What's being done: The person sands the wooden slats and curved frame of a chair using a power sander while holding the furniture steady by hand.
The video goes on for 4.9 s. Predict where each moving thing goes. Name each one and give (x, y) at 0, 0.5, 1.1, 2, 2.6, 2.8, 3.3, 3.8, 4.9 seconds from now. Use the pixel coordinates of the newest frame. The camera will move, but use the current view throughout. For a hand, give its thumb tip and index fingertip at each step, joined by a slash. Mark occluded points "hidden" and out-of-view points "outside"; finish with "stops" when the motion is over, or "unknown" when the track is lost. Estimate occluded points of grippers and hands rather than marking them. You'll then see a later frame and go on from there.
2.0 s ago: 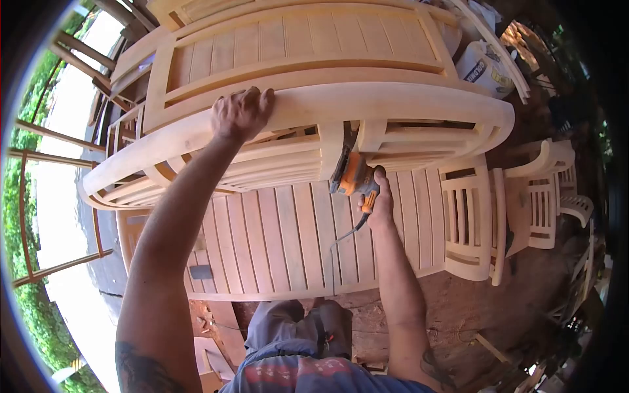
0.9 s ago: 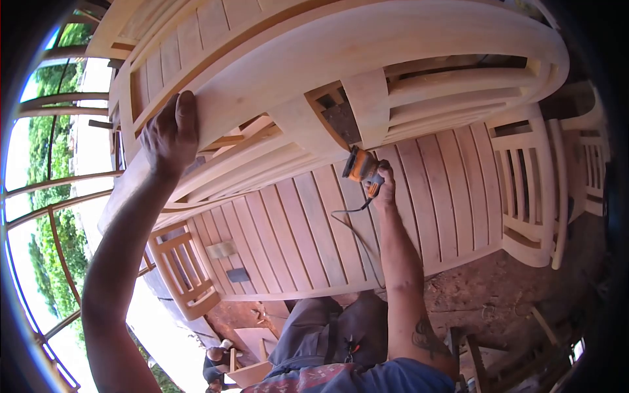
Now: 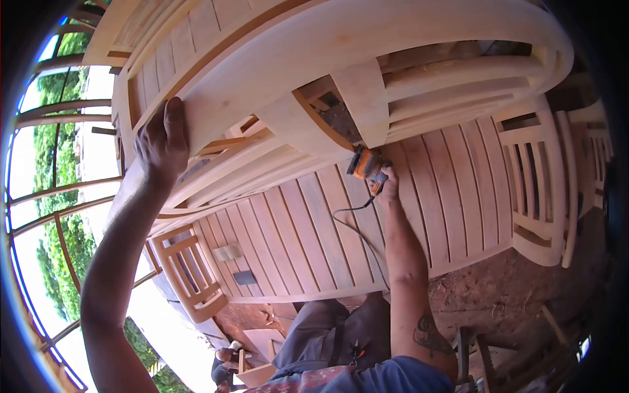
orange and gray power sander: (368, 165) (363, 167) (342, 163) (379, 141) (380, 158) (385, 155) (375, 90) (386, 158) (387, 154)
left hand: (172, 114)/(172, 100) (178, 100)/(179, 113) (178, 101)/(182, 111) (203, 107)/(196, 100) (192, 110)/(189, 97) (197, 100)/(189, 103) (191, 101)/(187, 107) (194, 101)/(188, 109) (188, 97)/(182, 110)
right hand: (383, 167)/(380, 164) (383, 172)/(383, 169) (393, 185)/(385, 168) (395, 160)/(416, 165) (400, 169)/(390, 163) (405, 173)/(401, 168) (385, 106)/(457, 122) (405, 169)/(398, 167) (402, 167)/(408, 168)

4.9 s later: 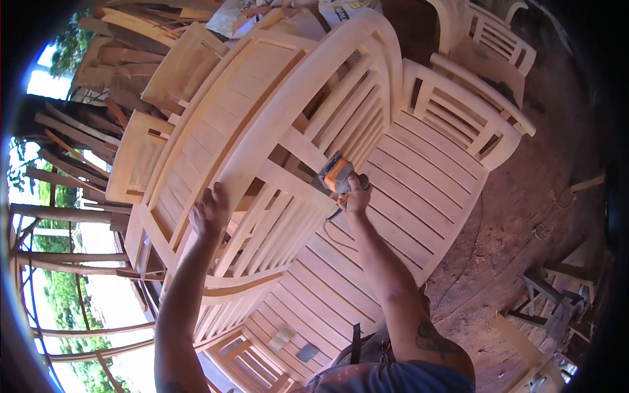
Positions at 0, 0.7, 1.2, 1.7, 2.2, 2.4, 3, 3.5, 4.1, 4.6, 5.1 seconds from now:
orange and gray power sander: (339, 175) (346, 147) (347, 143) (344, 138) (328, 125) (340, 142) (335, 155) (330, 131) (321, 157) (320, 154) (358, 94)
right hand: (350, 174)/(358, 176) (353, 150)/(368, 152) (354, 145)/(368, 148) (352, 139)/(370, 141) (334, 126)/(357, 120) (347, 143)/(369, 144) (344, 160)/(358, 157) (336, 135)/(359, 129) (325, 163)/(348, 152) (325, 160)/(348, 148) (367, 93)/(384, 93)

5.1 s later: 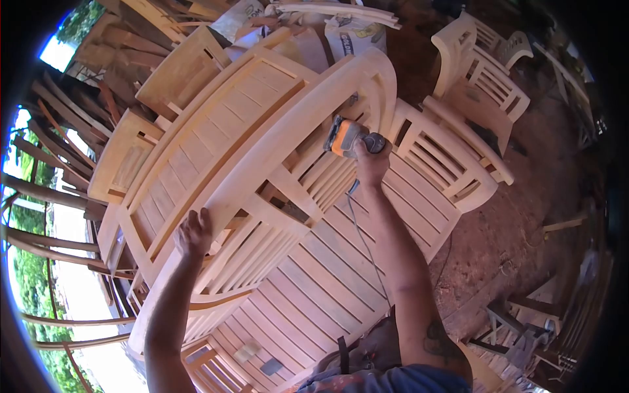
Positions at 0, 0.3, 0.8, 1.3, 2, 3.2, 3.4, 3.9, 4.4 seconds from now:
orange and gray power sander: (349, 139) (375, 109) (353, 130) (312, 172) (374, 110) (380, 99) (351, 128) (325, 165) (381, 88)
right hand: (358, 140)/(375, 140) (383, 109)/(400, 113) (359, 132)/(379, 130) (312, 181)/(337, 163) (382, 112)/(396, 113) (387, 99)/(404, 101) (357, 132)/(377, 126) (325, 177)/(348, 160) (387, 84)/(404, 82)

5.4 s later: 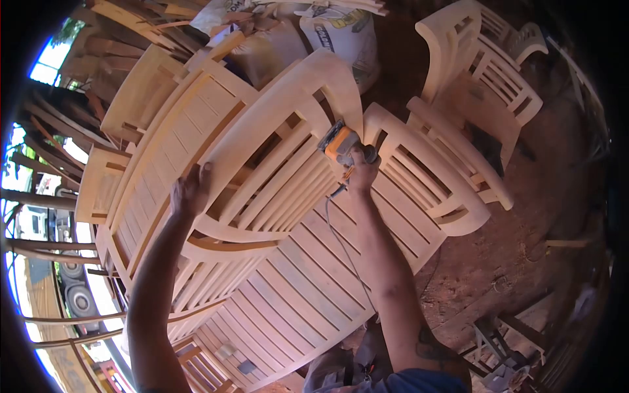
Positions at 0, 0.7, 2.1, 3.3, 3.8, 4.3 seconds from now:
orange and gray power sander: (343, 144) (343, 159) (345, 169) (317, 212) (331, 197) (329, 200)
left hand: (208, 166)/(201, 175) (206, 166)/(201, 177) (202, 165)/(199, 175) (190, 166)/(190, 178) (186, 171)/(183, 178) (183, 172)/(183, 179)
right hand: (354, 147)/(367, 150) (353, 163)/(362, 163) (354, 173)/(362, 173) (323, 218)/(330, 214) (338, 202)/(344, 198) (337, 205)/(341, 202)

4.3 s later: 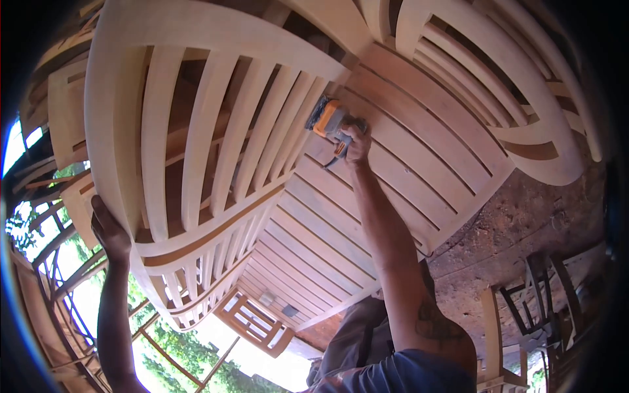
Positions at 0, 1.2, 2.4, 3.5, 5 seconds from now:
orange and gray power sander: (331, 120) (354, 89) (355, 80) (363, 79) (305, 57)
right hand: (345, 127)/(353, 119) (370, 93)/(367, 91) (371, 79)/(388, 90) (380, 76)/(384, 81) (333, 55)/(362, 57)

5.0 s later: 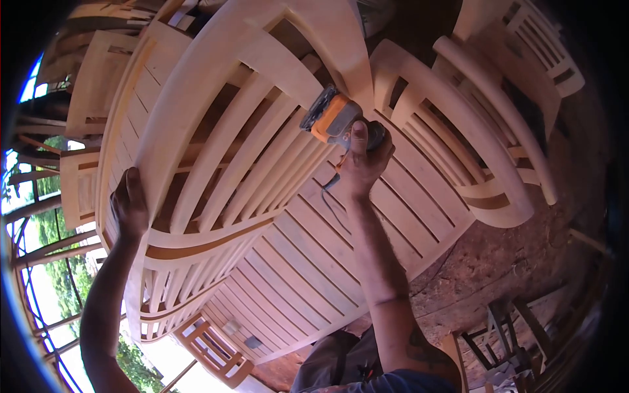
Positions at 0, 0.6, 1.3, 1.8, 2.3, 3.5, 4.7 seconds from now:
orange and gray power sander: (337, 119) (351, 138) (348, 130) (349, 131) (333, 92) (349, 131) (350, 125)
right hand: (359, 123)/(372, 126) (362, 135)/(368, 147) (363, 129)/(375, 140) (362, 130)/(374, 140) (332, 97)/(388, 89) (360, 131)/(372, 139) (357, 129)/(379, 131)

